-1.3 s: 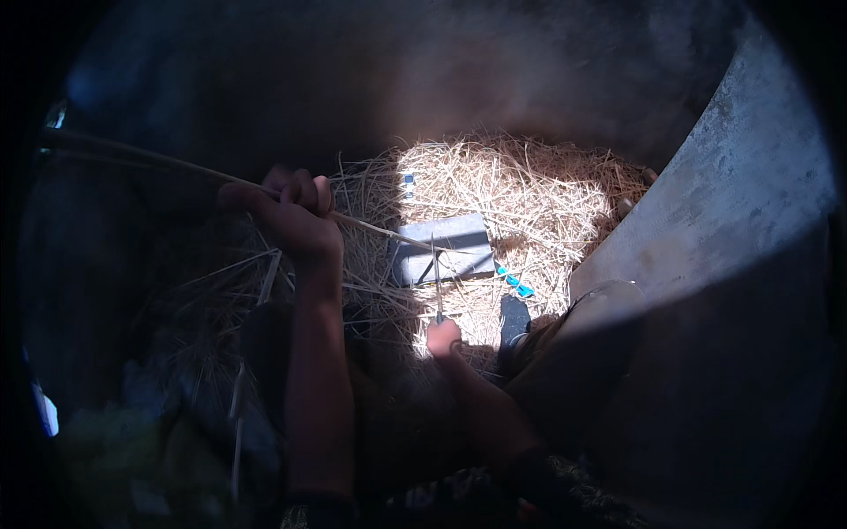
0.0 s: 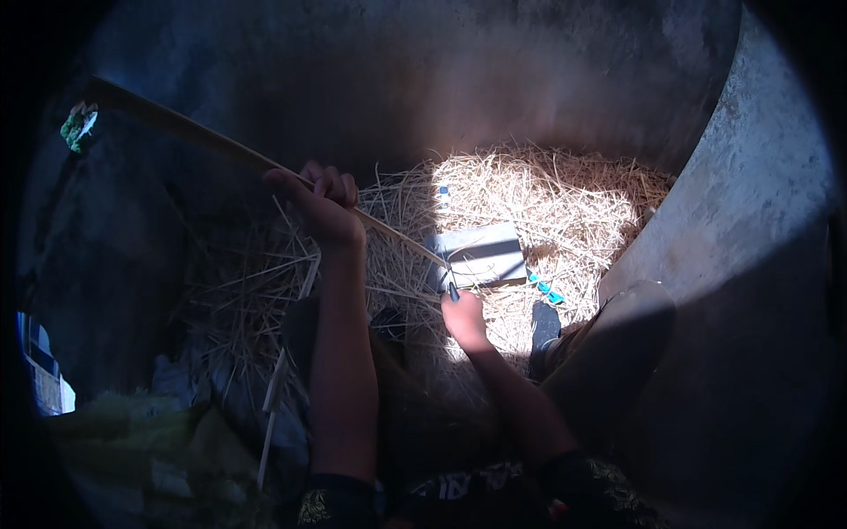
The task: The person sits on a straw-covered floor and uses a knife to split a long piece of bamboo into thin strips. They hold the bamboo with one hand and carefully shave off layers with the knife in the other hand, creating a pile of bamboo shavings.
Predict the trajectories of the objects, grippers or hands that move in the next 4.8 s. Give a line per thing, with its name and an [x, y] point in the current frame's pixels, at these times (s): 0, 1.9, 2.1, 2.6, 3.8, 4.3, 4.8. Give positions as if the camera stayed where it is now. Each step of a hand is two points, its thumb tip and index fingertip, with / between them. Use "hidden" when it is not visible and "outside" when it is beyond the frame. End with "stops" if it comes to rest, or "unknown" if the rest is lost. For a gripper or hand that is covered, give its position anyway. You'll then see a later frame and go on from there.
long bamboo strip: [304, 181] [277, 210] [257, 225] [281, 216] [301, 210] [298, 213] [296, 219]
long dark knife: [450, 279] [449, 249] [433, 253] [456, 256] [484, 195] [506, 211] [510, 196]
left hand: [261, 178]/[312, 199] [251, 219]/[306, 232] [239, 234]/[293, 241] [248, 223]/[304, 233] [256, 209]/[321, 224] [248, 217]/[317, 232] [245, 226]/[309, 234]
right hand: [446, 293]/[454, 309] [444, 298]/[448, 313] [445, 294]/[450, 307] [462, 297]/[466, 305] [466, 258]/[464, 274] [476, 265]/[474, 283] [471, 267]/[469, 289]

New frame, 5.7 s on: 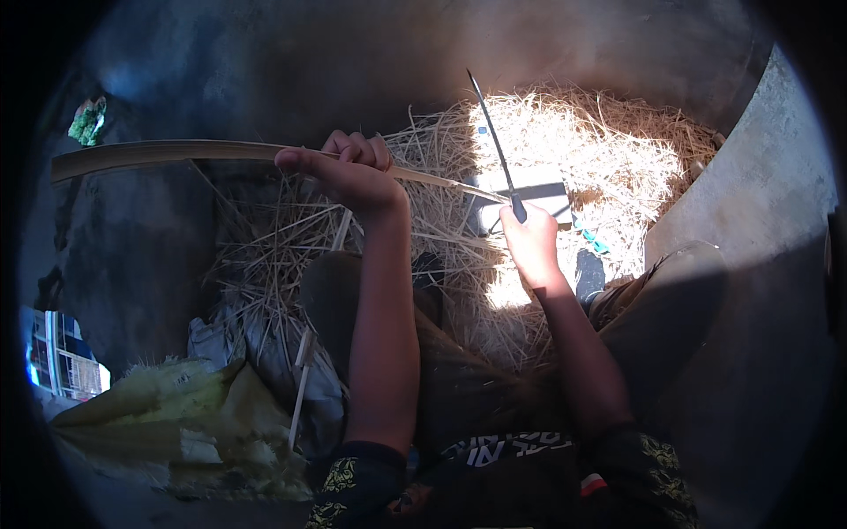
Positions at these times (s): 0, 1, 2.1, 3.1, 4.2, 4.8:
long bamboo strip: [315, 155] [330, 127] [338, 97] [349, 108] [342, 117] [333, 105]
long dark knife: [499, 152] [544, 238] [516, 223] [513, 226] [518, 225] [540, 233]
left hand: [271, 168]/[342, 169] [298, 140]/[372, 153] [310, 102]/[379, 130] [300, 113]/[373, 132] [285, 128]/[356, 134] [315, 119]/[382, 139]
right hand: [507, 210]/[510, 227] [535, 266]/[539, 275] [517, 259]/[518, 270] [513, 253]/[515, 267] [515, 231]/[521, 242] [534, 264]/[535, 274]

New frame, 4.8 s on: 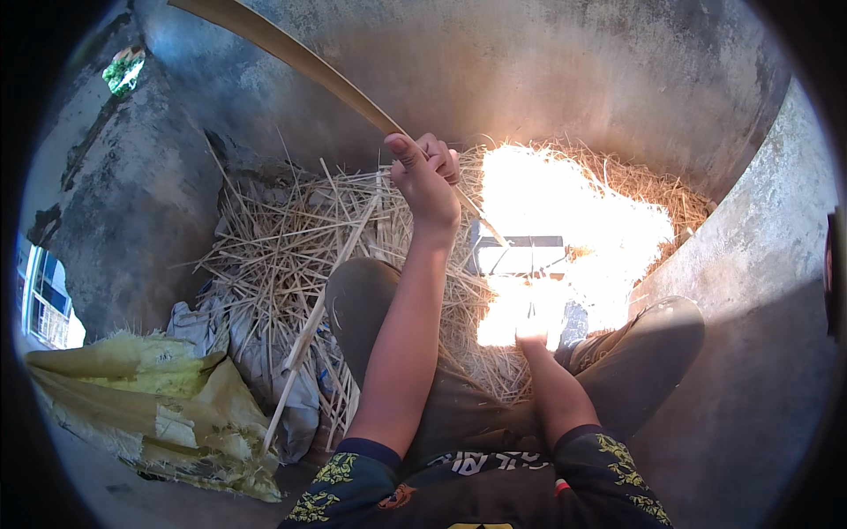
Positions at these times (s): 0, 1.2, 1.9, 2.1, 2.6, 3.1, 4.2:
long bamboo strip: [394, 130] [387, 138] [373, 153] [378, 147] [360, 166] [364, 160] [363, 140]
long dark knife: [532, 278] [509, 275] [515, 287] [520, 273] [511, 278] [511, 277] [496, 194]
left hand: [381, 138]/[426, 169] [357, 142]/[409, 170] [347, 150]/[397, 174] [343, 146]/[397, 173] [321, 163]/[376, 188] [329, 158]/[382, 184] [354, 145]/[400, 173]
right hand: [523, 306]/[523, 316] [516, 292]/[518, 304] [511, 323]/[519, 327] [514, 299]/[518, 306] [502, 300]/[508, 310] [503, 299]/[508, 311] [496, 239]/[495, 259]

